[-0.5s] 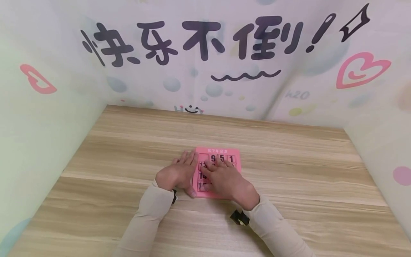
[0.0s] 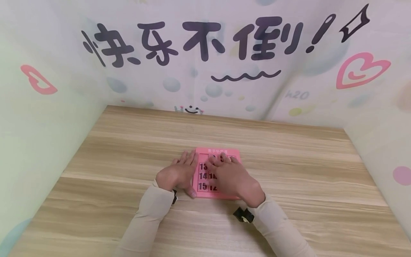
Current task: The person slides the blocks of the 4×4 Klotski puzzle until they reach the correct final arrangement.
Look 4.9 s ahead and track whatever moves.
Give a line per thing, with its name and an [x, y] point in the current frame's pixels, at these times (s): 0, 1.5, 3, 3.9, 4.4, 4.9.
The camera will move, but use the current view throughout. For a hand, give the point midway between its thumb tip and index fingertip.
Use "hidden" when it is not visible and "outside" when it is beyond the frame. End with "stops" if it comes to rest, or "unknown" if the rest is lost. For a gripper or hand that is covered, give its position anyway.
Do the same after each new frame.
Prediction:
pink number 9 tile: [213, 158] [208, 158] [204, 158] stops
pink number 5 tile: [222, 158] [222, 158] [222, 158] [220, 158] [216, 158] [213, 158]
right hand: [205, 173] [203, 170] [219, 166] [217, 170] [213, 170] [211, 170]

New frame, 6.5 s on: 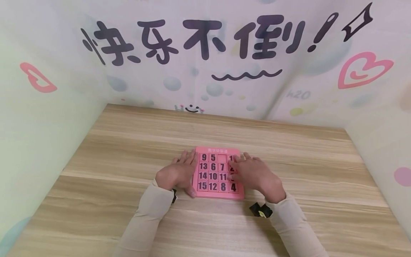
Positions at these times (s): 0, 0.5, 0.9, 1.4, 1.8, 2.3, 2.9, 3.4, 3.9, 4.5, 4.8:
pink number 1 tile: [231, 158] [227, 158] [224, 158] stops
pink number 2 tile: [232, 168] hidden hidden hidden hidden [232, 168] [232, 167] [233, 165] [233, 164] [232, 159] [232, 157]
right hand: [228, 168] [223, 169] [221, 169] [218, 170] [221, 168] [229, 176] [230, 179] [230, 177] [230, 174] [228, 170] [228, 167]

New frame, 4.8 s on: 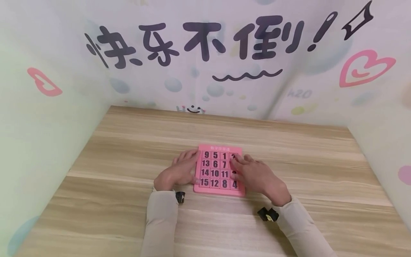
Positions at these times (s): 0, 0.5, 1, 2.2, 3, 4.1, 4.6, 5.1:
pink number 3 tile: [234, 174] [234, 174] hidden [234, 165] stops
pink number 4 tile: [234, 185] [234, 185] [234, 185] [234, 185] [235, 183] [234, 175] stops

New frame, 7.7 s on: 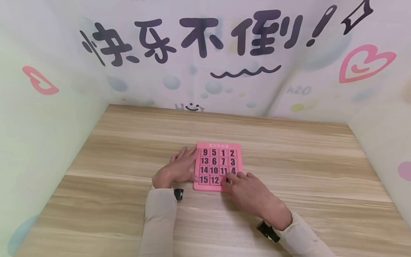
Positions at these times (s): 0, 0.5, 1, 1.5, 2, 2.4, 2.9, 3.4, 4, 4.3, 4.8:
pink number 12 tile: [215, 181] [215, 181] [214, 181] [215, 181] [221, 181] [224, 181] hidden hidden hidden hidden hidden
pink number 15 tile: [204, 180] [204, 180] [204, 180] [204, 180] [204, 180] [204, 180] [204, 180] [203, 180] [207, 180] [210, 180] [213, 181]
right hand: [225, 187] [230, 191] [221, 185] [212, 188] [217, 189] [221, 189] [217, 187] [202, 192] [206, 192] [209, 192] [211, 191]

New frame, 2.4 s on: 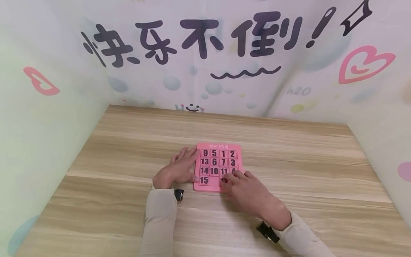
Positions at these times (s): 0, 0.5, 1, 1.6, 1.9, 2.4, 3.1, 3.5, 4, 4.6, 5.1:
pink number 15 tile: [204, 181] [204, 181] [204, 180] [207, 181] [210, 181] [214, 181] hidden hidden hidden hidden hidden
pink number 14 tile: [204, 171] [204, 171] [204, 171] [204, 171] [204, 171] [204, 171] [204, 171] [205, 173] [204, 176] [204, 179] [203, 181]
right hand: [221, 189] [217, 188] [203, 192] [206, 192] [209, 192] [212, 191] [203, 179] [202, 185] [202, 188] [202, 192] [202, 187]

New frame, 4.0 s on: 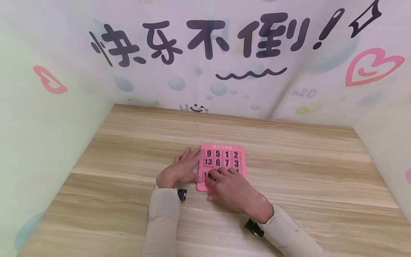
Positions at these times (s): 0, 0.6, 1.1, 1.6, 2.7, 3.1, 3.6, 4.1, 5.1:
pink number 13 tile: [208, 162] [208, 162] [208, 162] [208, 162] [207, 169] stops
right hand: [205, 189] [205, 193] [206, 187] [206, 175] [205, 182] unknown

